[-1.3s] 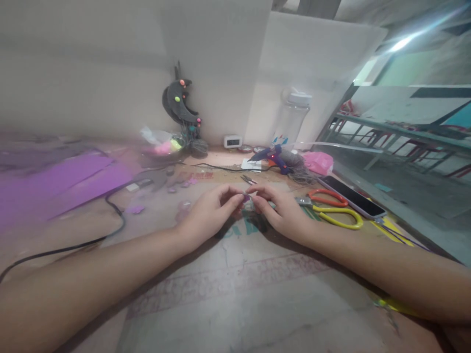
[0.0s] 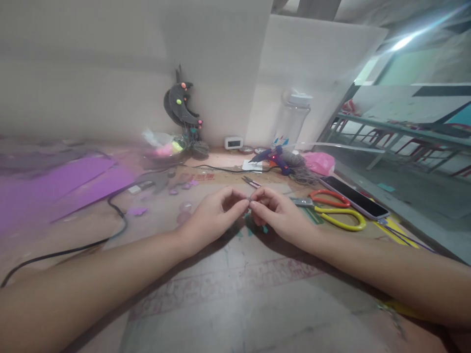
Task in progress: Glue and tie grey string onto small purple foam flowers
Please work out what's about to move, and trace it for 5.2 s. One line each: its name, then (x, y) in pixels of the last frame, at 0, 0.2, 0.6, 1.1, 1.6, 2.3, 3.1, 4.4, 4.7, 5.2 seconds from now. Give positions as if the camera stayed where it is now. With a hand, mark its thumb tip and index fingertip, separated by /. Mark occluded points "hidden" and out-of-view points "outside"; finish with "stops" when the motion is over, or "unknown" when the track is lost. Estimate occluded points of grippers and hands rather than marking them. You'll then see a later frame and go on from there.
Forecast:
right hand: (247, 202)/(252, 206) (253, 196)/(253, 207) (267, 186)/(261, 188) (262, 193)/(265, 209) (250, 203)/(251, 203) (253, 201)/(252, 206) (254, 199)/(254, 203) (251, 203)/(252, 210) (252, 200)/(252, 212) (276, 178)/(264, 185)

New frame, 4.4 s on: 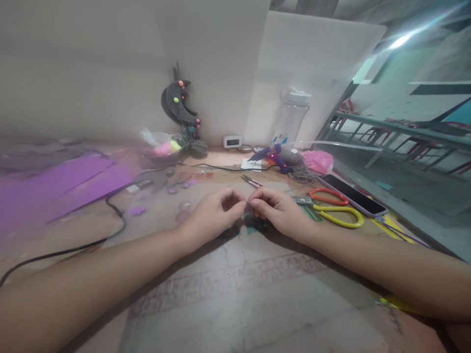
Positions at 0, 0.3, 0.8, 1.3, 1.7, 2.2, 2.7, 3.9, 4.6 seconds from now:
pink thread snips: (252, 181) (252, 181) (252, 181) (252, 181) (252, 181) (255, 183) (264, 172) (264, 187) (258, 197)
right hand: (250, 201)/(251, 209) (251, 199)/(251, 210) (275, 176)/(263, 183) (284, 149)/(287, 159) (269, 176)/(267, 178) (263, 186)/(255, 181) (270, 178)/(258, 176) (270, 192)/(254, 186) (260, 201)/(252, 196)

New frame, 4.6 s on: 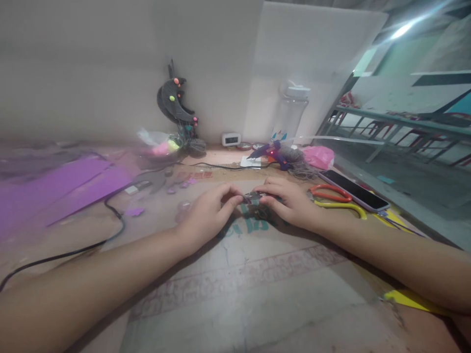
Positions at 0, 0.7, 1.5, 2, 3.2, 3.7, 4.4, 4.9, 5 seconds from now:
pink thread snips: (257, 195) (257, 198) (258, 196) (257, 197) (259, 184) (250, 187) stops
left hand: (240, 197)/(241, 202) (241, 198)/(242, 203) (238, 198)/(241, 199) (238, 197)/(240, 199) (240, 195)/(240, 202) (245, 198)/(244, 204) (245, 203)/(245, 208) (247, 205)/(245, 211) (247, 207)/(245, 213)
right hand: (259, 199)/(252, 194) (258, 199)/(252, 198) (261, 198)/(253, 195) (260, 199)/(253, 198) (260, 188)/(253, 180) (250, 199)/(250, 205) (253, 195)/(253, 204) (250, 200)/(251, 205) (250, 202)/(252, 207)

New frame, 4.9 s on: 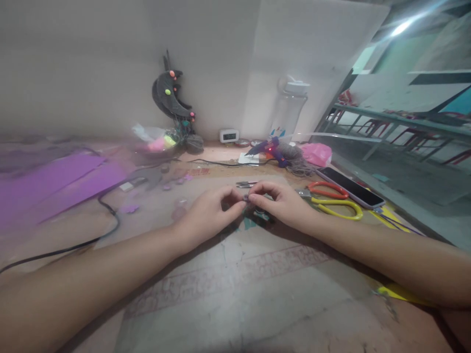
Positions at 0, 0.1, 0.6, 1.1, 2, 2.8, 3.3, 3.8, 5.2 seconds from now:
small purple foam flower with grey string: (246, 199) (246, 199) (246, 195) (244, 196) (245, 196) (242, 192) stops
blue hot glue gun: (267, 148) (267, 148) (267, 148) (267, 148) (268, 148) (277, 140) (298, 179) (286, 198) (302, 161)
left hand: (244, 202)/(242, 208) (245, 204)/(243, 210) (242, 198)/(239, 204) (242, 199)/(237, 205) (241, 199)/(238, 205) (241, 195)/(236, 202) (238, 193)/(233, 200) stops
right hand: (248, 197)/(249, 202) (248, 199)/(249, 204) (255, 186)/(247, 180) (256, 188)/(256, 197) (284, 158)/(282, 152) (272, 154)/(273, 159) (284, 187)/(282, 197) (272, 207)/(281, 208) (293, 167)/(284, 185)

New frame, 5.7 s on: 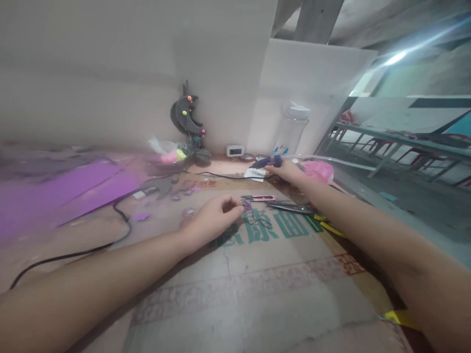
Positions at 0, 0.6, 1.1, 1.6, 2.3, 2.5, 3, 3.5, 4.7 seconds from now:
right hand: (266, 166)/(271, 169) (264, 195)/(260, 191) (256, 202)/(249, 201) (254, 202)/(251, 204) (250, 207)/(252, 205) (251, 203)/(246, 205) (266, 194)/(261, 202) (253, 207)/(249, 208) (272, 218)/(259, 223)

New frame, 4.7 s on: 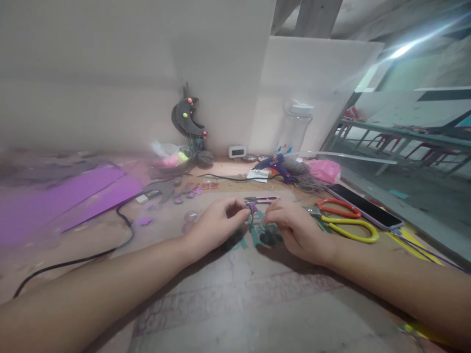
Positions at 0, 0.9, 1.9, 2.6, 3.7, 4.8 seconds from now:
right hand: (277, 221)/(263, 227) (266, 225)/(261, 226) (265, 225)/(258, 226) (271, 206)/(269, 208) (258, 213)/(251, 213) (258, 211)/(256, 217)

